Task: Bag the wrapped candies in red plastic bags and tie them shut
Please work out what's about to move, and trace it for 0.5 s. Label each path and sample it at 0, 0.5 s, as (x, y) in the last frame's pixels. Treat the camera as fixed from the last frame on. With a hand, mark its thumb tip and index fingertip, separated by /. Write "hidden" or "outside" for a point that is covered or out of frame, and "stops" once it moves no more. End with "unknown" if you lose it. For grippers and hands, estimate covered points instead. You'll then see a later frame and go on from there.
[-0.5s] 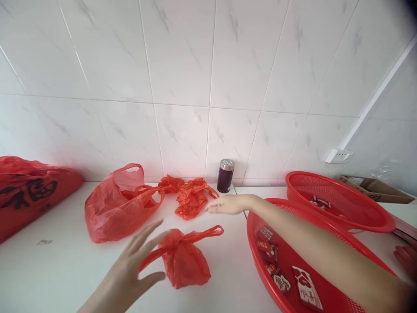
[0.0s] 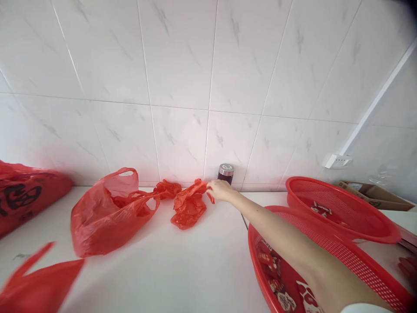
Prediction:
small red plastic bag: (189, 207) (195, 213)
right hand: (206, 193)/(207, 190) (203, 183)/(197, 179)

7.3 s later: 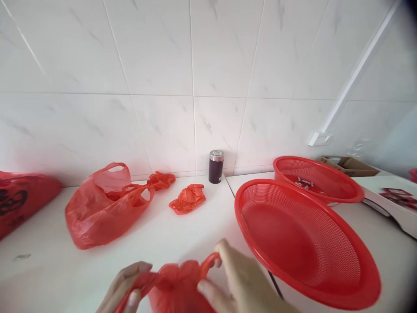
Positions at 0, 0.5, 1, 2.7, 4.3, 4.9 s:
small red plastic bag: (180, 289) (183, 282) (178, 285) (174, 282) outside outside
small red plastic bag: (188, 199) (188, 199) (188, 199) (188, 199) (183, 207) (176, 232)
right hand: (202, 278)/(212, 266) (223, 302)/(211, 291) (194, 268)/(197, 257) (208, 247)/(215, 257) (197, 209)/(196, 199) (204, 207)/(200, 209)

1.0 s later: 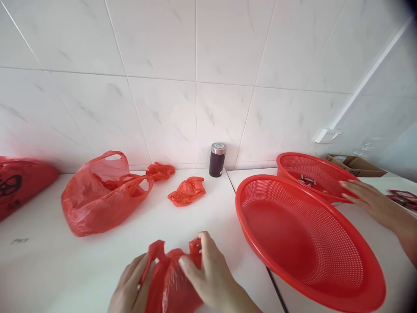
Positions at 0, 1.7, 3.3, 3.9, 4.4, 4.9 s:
small red plastic bag: (173, 283) (169, 279) outside outside stops
small red plastic bag: (187, 191) (187, 191) (181, 199) (173, 225) (173, 216) (176, 260)
right hand: (190, 261)/(194, 250) (206, 241)/(212, 250) (195, 202)/(195, 191) (203, 201)/(199, 202) (215, 207)/(210, 205) (205, 241)/(192, 240)

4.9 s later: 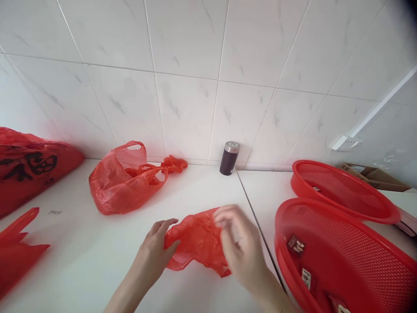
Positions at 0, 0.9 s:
left hand: (175, 237)/(177, 223) (160, 247)/(164, 231)
right hand: (223, 228)/(213, 226) (208, 243)/(198, 226)

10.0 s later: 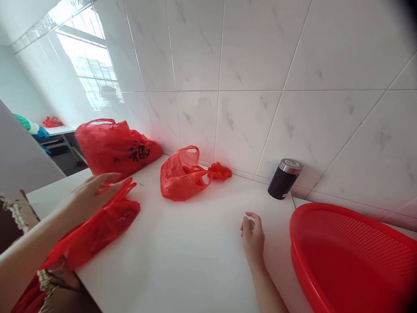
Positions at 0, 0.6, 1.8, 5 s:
small red plastic bag: (220, 171) (222, 170) (211, 241) (239, 299)
left hand: (123, 188)/(124, 179) (233, 173)/(231, 168) (214, 231)/(214, 229) (217, 269)/(224, 238)
right hand: (245, 217)/(245, 217) (246, 216)/(243, 215) (246, 241)/(246, 231) (265, 303)/(252, 270)

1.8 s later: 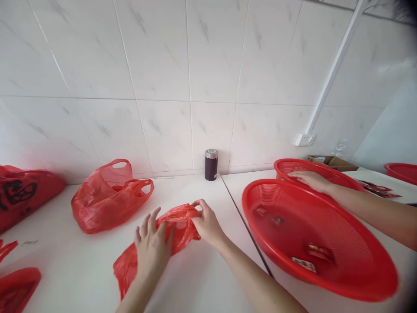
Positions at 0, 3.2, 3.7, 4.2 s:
small red plastic bag: (166, 237) (196, 255) (204, 260) (213, 260)
bunch of wrapped candies: (311, 254) (210, 258) stops
left hand: (167, 227)/(166, 228) (174, 249)/(176, 226) unknown
right hand: (194, 217)/(192, 209) (213, 243)/(201, 232) (254, 290)/(259, 282) (255, 287)/(251, 259)

